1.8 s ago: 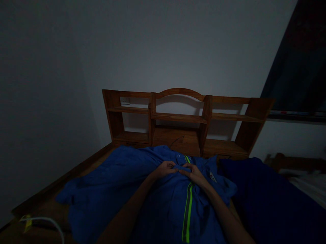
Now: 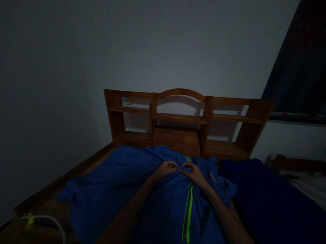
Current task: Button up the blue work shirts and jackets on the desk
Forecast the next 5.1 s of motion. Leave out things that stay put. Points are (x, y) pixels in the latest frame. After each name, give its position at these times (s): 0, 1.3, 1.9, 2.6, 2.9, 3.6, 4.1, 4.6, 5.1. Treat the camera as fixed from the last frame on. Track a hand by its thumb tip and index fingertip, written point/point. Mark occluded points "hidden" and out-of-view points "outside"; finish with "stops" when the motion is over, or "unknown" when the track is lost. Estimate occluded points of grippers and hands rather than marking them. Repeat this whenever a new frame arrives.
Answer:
blue work shirt with neon green stripes: (155, 195) (157, 186) (156, 191) (156, 193) stops
left hand: (178, 169)/(179, 168) (167, 171)/(166, 169) (167, 171)/(167, 169) (166, 168)/(167, 166) (165, 168)/(167, 166) (166, 169)/(167, 166) (167, 172)/(167, 167) (167, 170)/(168, 166) (167, 169)/(168, 165)
right hand: (181, 170)/(182, 167) (170, 166)/(167, 164) (170, 173)/(168, 168) (170, 171)/(169, 167) (172, 172)/(168, 167) (171, 171)/(168, 166) (171, 171)/(168, 168) (170, 169)/(169, 168) (171, 168)/(169, 167)

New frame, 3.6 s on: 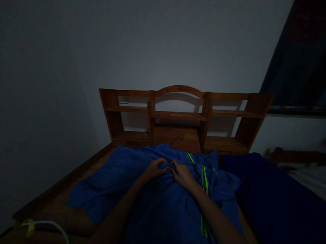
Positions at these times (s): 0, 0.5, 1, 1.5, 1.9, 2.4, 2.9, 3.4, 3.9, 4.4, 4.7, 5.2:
left hand: (167, 168)/(168, 164) (168, 170)/(169, 165) (169, 168)/(169, 164) (169, 168)/(169, 164) (168, 166)/(168, 163) (169, 164)/(168, 162) (165, 159)/(162, 157) (164, 162)/(160, 160) (160, 164)/(158, 162) (165, 163)/(166, 162) (167, 165)/(169, 163) (169, 163)/(168, 160)
right hand: (173, 169)/(170, 165) (172, 169)/(169, 166) (172, 167)/(170, 166) (172, 167)/(170, 165) (172, 166)/(169, 165) (173, 164)/(173, 163) (181, 159)/(182, 158) (182, 160)/(184, 160) (182, 160)/(184, 160) (173, 164)/(171, 156) (172, 166)/(169, 160) (174, 163)/(173, 161)

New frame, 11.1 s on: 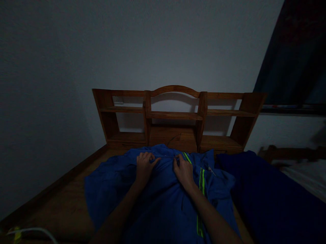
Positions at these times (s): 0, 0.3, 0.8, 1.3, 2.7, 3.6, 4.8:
left hand: (160, 159)/(155, 160) (159, 159)/(157, 162) (164, 165)/(162, 165) (165, 163)/(164, 162) stops
right hand: (176, 159)/(176, 158) (177, 160)/(177, 160) (178, 161)/(178, 161) (168, 165)/(165, 159) (171, 162)/(168, 162) (171, 162)/(169, 162) (170, 163)/(168, 165)

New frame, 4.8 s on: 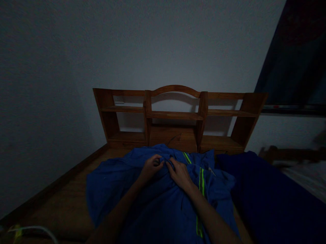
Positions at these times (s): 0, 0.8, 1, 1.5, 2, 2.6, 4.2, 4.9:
left hand: (164, 162)/(163, 159) (165, 163)/(164, 159) (165, 164)/(165, 160) (165, 164)/(165, 159) (164, 165)/(166, 159) (162, 162)/(165, 161) (140, 156)/(144, 160) unknown
right hand: (169, 163)/(168, 165) (170, 163)/(168, 165) (170, 164)/(168, 166) (170, 164)/(168, 166) (168, 165)/(166, 165) (169, 164)/(167, 166) (168, 173)/(175, 160) (173, 161)/(175, 159)

